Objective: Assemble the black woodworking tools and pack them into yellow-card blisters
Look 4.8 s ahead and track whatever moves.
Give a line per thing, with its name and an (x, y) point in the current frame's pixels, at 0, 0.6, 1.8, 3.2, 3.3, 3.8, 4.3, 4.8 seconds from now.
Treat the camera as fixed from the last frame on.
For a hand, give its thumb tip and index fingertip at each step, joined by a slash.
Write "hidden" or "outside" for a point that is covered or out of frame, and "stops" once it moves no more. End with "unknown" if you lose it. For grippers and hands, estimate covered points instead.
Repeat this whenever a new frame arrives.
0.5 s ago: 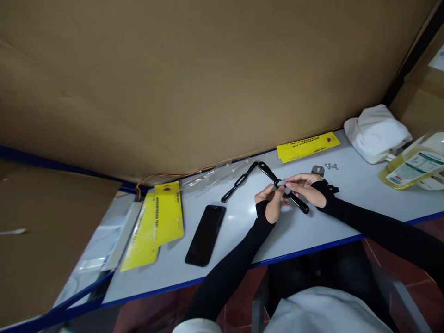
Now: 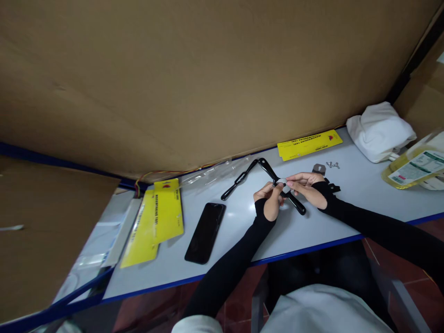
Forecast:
small black clamp cap: (325, 181) (325, 181) (290, 185) (286, 184) (286, 183) (286, 184) (285, 185) (282, 187)
left hand: (282, 182)/(283, 189) (277, 181)/(274, 188) (288, 184)/(290, 196) (288, 181)/(289, 191) (287, 180)/(288, 190) (287, 180)/(287, 191) (287, 180)/(286, 190) (280, 182)/(280, 190)
right hand: (286, 183)/(285, 181) (313, 163)/(312, 161) (287, 189)/(289, 183) (290, 182)/(288, 182) (289, 181)/(288, 181) (287, 182)/(288, 182) (287, 181)/(287, 183) (309, 167)/(308, 165)

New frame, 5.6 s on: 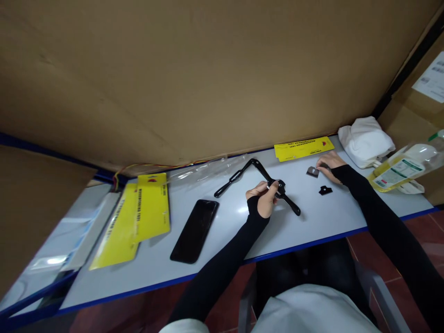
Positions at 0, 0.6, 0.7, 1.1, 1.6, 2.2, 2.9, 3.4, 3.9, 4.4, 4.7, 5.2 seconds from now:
small silver screw: hidden hidden hidden (320, 170) (297, 177) (283, 185) stops
right hand: (317, 167)/(317, 170) (317, 166)/(322, 166) (317, 166)/(321, 166) (322, 171)/(319, 169) (291, 182)/(291, 182) (282, 185)/(285, 191) (280, 196)/(280, 183) (285, 193)/(289, 191) (284, 197)/(291, 192) (281, 199)/(291, 194) (280, 199)/(290, 195) (279, 200)/(298, 200)

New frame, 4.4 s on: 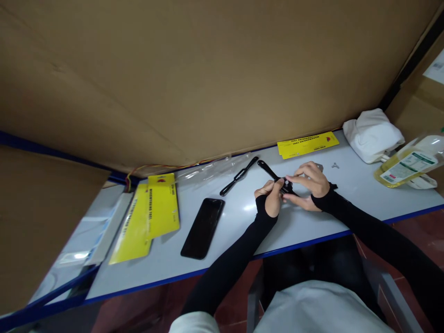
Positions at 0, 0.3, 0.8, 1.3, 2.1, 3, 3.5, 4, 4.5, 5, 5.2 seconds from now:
left hand: (284, 178)/(281, 193) (283, 178)/(280, 192) (283, 178)/(282, 192) (284, 180)/(282, 193) (285, 180)/(287, 189) (287, 182)/(288, 192) (292, 183)/(291, 197) (289, 181)/(290, 192) (288, 180)/(290, 194) (285, 179)/(285, 197) (288, 180)/(287, 197)
right hand: (285, 196)/(295, 191) (285, 196)/(295, 192) (284, 197)/(302, 197) (284, 194)/(290, 188) (294, 191)/(296, 190) (287, 186)/(289, 181) (292, 195)/(286, 185) (290, 181)/(284, 182) (286, 187)/(286, 182) (288, 183)/(285, 177) (294, 192)/(286, 181)

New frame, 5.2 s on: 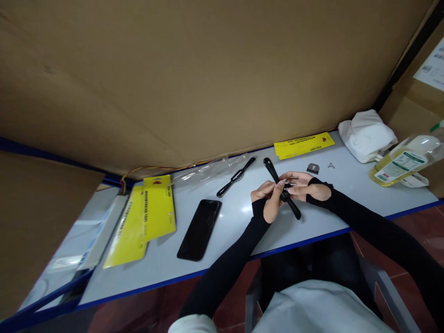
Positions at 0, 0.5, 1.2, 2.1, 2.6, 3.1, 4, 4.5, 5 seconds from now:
black two-handled spokeshave: (282, 189) (288, 186) (309, 178) (297, 182) (286, 185) (281, 200) (283, 199) (281, 194) (268, 200)
small black clamp cap: (286, 188) (291, 183) (309, 175) hidden hidden (283, 197) (285, 197) (283, 191) (270, 198)
clear plastic blister: (214, 171) (214, 171) (244, 164) (294, 193) (288, 194) (280, 204) (283, 204) (282, 198) (267, 204)
yellow backing card: (305, 146) (305, 146) (305, 146) (305, 146) (305, 146) (305, 146) (305, 146) (305, 144) (331, 120)
left hand: (284, 181)/(284, 197) (289, 178)/(293, 189) (250, 172)/(253, 171) (293, 194)/(290, 179) (286, 181)/(286, 179) (285, 195)/(289, 189) (292, 199)/(292, 188) (286, 191)/(287, 181) (278, 201)/(283, 192)
right hand: (291, 192)/(282, 181) (293, 186)/(286, 177) (296, 165)/(299, 172) (296, 184)/(291, 185) (287, 195)/(279, 188) (316, 168)/(322, 156) (314, 172)/(315, 166) (311, 142)/(330, 134) (357, 104)/(347, 105)

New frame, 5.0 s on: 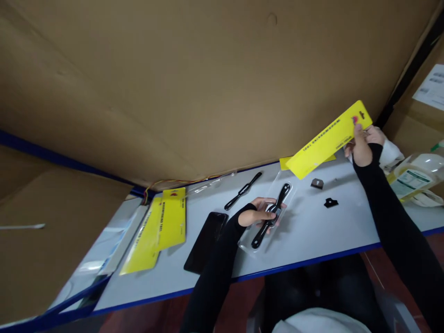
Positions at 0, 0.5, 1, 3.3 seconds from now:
clear plastic blister: (269, 219) (266, 223) (264, 227) hidden
yellow backing card: (330, 140) (320, 152) hidden (291, 167)
left hand: (280, 216)/(287, 206) (277, 222)/(283, 214) (274, 224)/(284, 210) (253, 184)/(259, 175)
right hand: (354, 124)/(346, 124) (338, 132)/(338, 135) unknown

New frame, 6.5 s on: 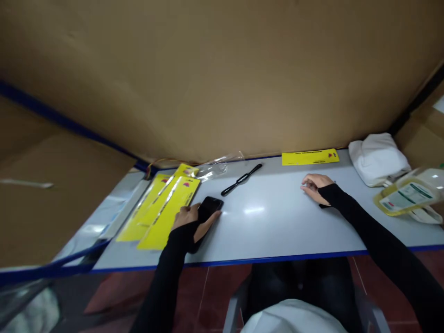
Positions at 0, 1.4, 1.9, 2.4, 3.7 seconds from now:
black two-handled spokeshave: (242, 179) (246, 182) (261, 183) stops
clear plastic blister: (219, 166) (219, 166) (221, 168) (223, 169) (261, 172)
left hand: (214, 213)/(198, 206) (255, 184)/(259, 177) unknown
right hand: (301, 187)/(303, 187) (309, 181)/(313, 182) (313, 178)/(316, 178) (311, 178)/(315, 180) (309, 175)/(309, 172)

